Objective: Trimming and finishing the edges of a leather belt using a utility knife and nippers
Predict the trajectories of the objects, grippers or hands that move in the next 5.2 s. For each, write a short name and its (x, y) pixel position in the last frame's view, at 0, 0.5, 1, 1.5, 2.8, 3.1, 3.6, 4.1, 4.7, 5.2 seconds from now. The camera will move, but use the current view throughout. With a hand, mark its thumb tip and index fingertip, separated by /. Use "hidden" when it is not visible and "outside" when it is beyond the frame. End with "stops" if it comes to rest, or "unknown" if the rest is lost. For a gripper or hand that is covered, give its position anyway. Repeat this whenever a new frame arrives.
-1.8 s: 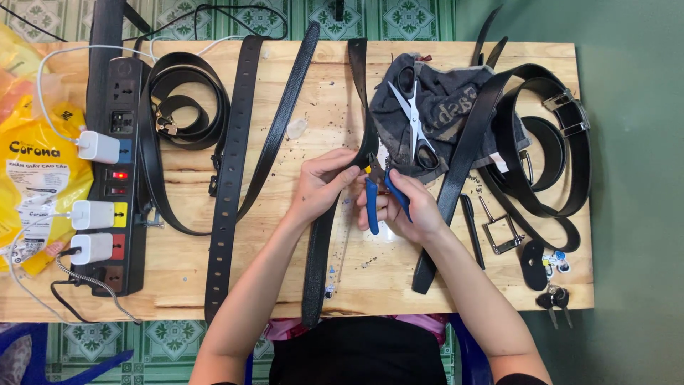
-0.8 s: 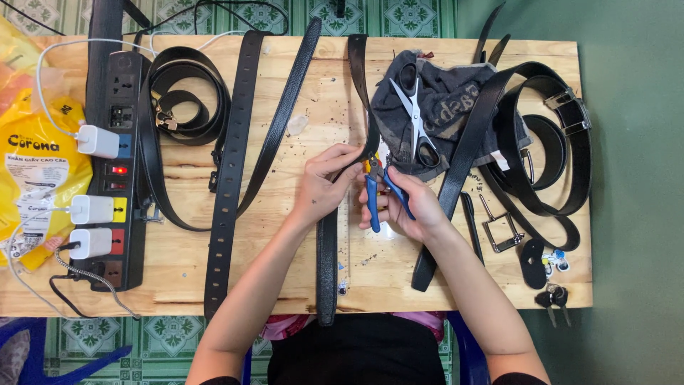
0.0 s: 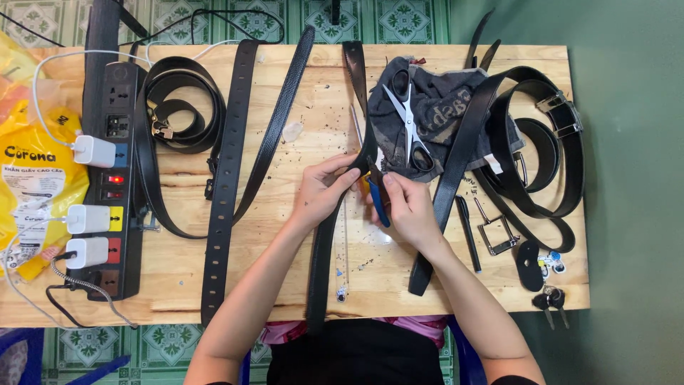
blue-handled nippers: (377, 188) (385, 187) (385, 187) (409, 188) (376, 198) (379, 197) (377, 195) (371, 199) stops
left hand: (358, 171)/(363, 155) (349, 170)/(355, 155) (346, 181)/(355, 170) (345, 173)/(354, 164) (354, 172)/(358, 157) (355, 171)/(360, 156) (360, 172)/(367, 158) (359, 172)/(360, 161) (349, 162)/(353, 156) (350, 162)/(355, 167)
right hand: (386, 173)/(371, 200) (397, 177)/(379, 175) (399, 179)/(386, 167) (411, 189)/(396, 176) (390, 188)/(349, 189) (391, 185)/(349, 192) (386, 188)/(356, 192) (377, 192)/(355, 203) (382, 189)/(359, 202) (382, 194)/(350, 206)

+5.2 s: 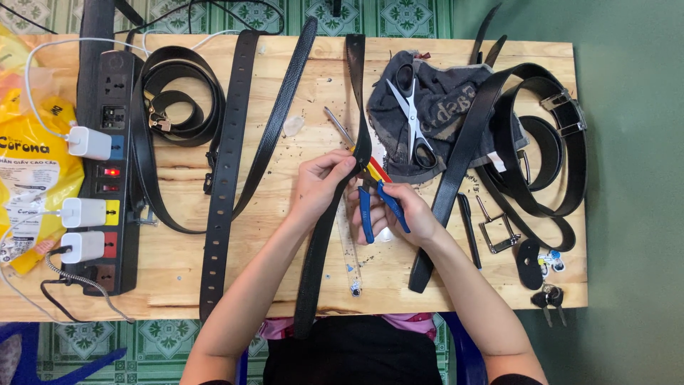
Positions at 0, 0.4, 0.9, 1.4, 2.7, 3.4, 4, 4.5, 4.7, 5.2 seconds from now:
black leather belt strap without buckle: (344, 180) (343, 180) (343, 181) (347, 180) (351, 183) (349, 183) (347, 180) (338, 191) (336, 202) (326, 196)
blue-handled nippers: (375, 198) (376, 196) (380, 197) (382, 195) (385, 200) (378, 200) (384, 205) (397, 202) (392, 200) (382, 198)
left hand: (354, 157)/(358, 163) (354, 159)/(359, 163) (358, 164)/(361, 166) (361, 165)/(363, 179) (362, 170)/(364, 184) (357, 165)/(361, 173) (357, 166)/(361, 170) (352, 169)/(362, 146) (351, 177)/(365, 173) (352, 186)/(357, 180)
right hand: (385, 190)/(352, 202) (387, 187)/(350, 198) (390, 188)/(357, 202) (387, 186)/(368, 206) (391, 188)/(373, 209) (388, 192)/(360, 201) (390, 196)/(362, 209) (406, 190)/(379, 200) (397, 189)/(375, 202) (387, 190)/(367, 194)

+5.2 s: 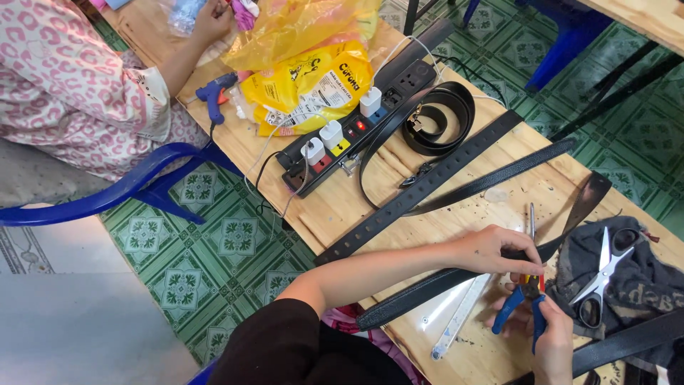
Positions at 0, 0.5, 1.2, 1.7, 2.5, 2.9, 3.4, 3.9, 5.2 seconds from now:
blue-handled nippers: (527, 302) (523, 295) (522, 296) (521, 294) (544, 303) (539, 301) (537, 299) (534, 300) (530, 297)
left hand: (538, 272)/(540, 271) (534, 259)/(526, 266) (532, 267)/(528, 270) (532, 264)/(535, 267) (529, 261)/(543, 226) (534, 247)/(519, 251) (528, 248)/(516, 252) stops
right hand: (541, 300)/(512, 286) (537, 293)/(508, 284) (535, 295)/(507, 283) (535, 292)/(507, 283) (564, 307)/(528, 282) (557, 305)/(523, 280) (553, 304)/(523, 277) (552, 301)/(519, 281) (546, 298)/(518, 276)

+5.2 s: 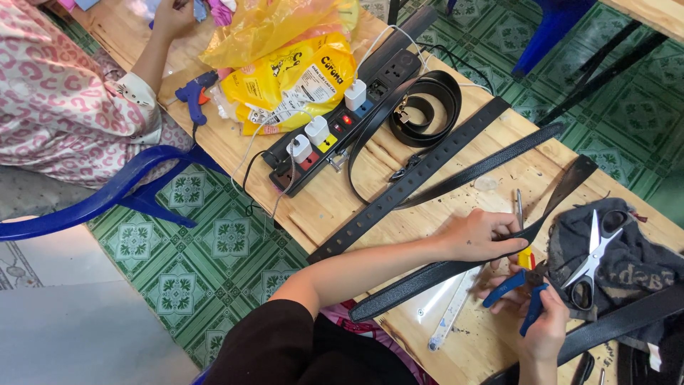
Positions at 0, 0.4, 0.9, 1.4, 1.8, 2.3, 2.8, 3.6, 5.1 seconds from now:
black leather belt strap without buckle: (493, 250) (495, 250) (497, 251) (498, 248) (503, 250) (518, 252) (516, 249) (512, 248) (508, 250)
blue-handled nippers: (526, 288) (525, 287) (525, 286) (531, 288) (544, 285) (542, 289) (533, 284) (534, 287) (520, 282)
left hand: (525, 244)/(513, 245) (524, 244)/(510, 246) (525, 244)/(512, 247) (527, 245)/(520, 244) (533, 239)/(547, 238) (538, 250)/(551, 249) (542, 250)/(556, 250) (540, 252)/(553, 253) (517, 242)/(537, 217)
right hand: (541, 289)/(513, 268) (542, 288)/(511, 268) (542, 287)/(513, 268) (545, 287)/(519, 267) (562, 290)/(530, 264) (560, 291)/(528, 271) (550, 286)/(519, 269) (552, 285)/(523, 272) (534, 279)/(508, 265)

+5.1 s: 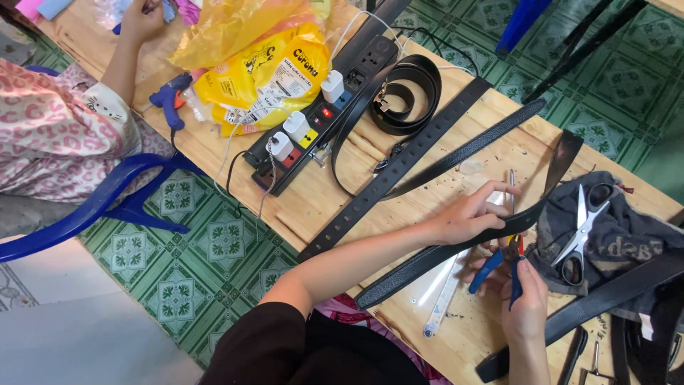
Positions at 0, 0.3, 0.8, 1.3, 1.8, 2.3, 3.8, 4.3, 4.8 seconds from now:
blue-handled nippers: (507, 263) (509, 266) (522, 265) (506, 262) (502, 264) (534, 276) (527, 267) (522, 263) (515, 264)
left hand: (501, 224)/(519, 197) (507, 256)/(520, 185) (517, 235)/(519, 230) (517, 243)/(522, 215) (516, 239)/(518, 216) (520, 249)/(532, 211) (530, 232)/(537, 230) (527, 232)/(535, 230) (517, 234)/(526, 223)
right hand: (519, 260)/(494, 247) (505, 293)/(504, 252) (527, 266)/(525, 249) (497, 265)/(497, 251) (494, 266)/(495, 246) (536, 283)/(535, 254) (545, 270)/(509, 251) (540, 267)/(503, 247) (535, 266)/(498, 247)

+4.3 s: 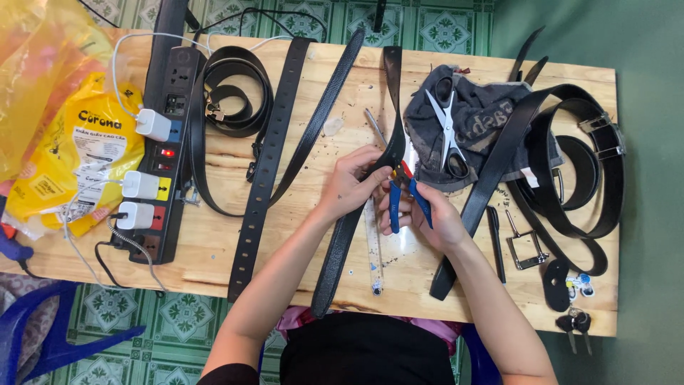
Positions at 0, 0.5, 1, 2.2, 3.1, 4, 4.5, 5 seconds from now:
blue-handled nippers: (404, 191) (401, 194) (401, 194) (401, 196) (426, 179) (403, 192) (407, 190) (410, 193)
right hand: (418, 186)/(384, 186) (415, 187)/(382, 187) (417, 188)/(383, 188) (416, 189)/(383, 186) (433, 184)/(419, 161) (415, 185)/(394, 185) stops

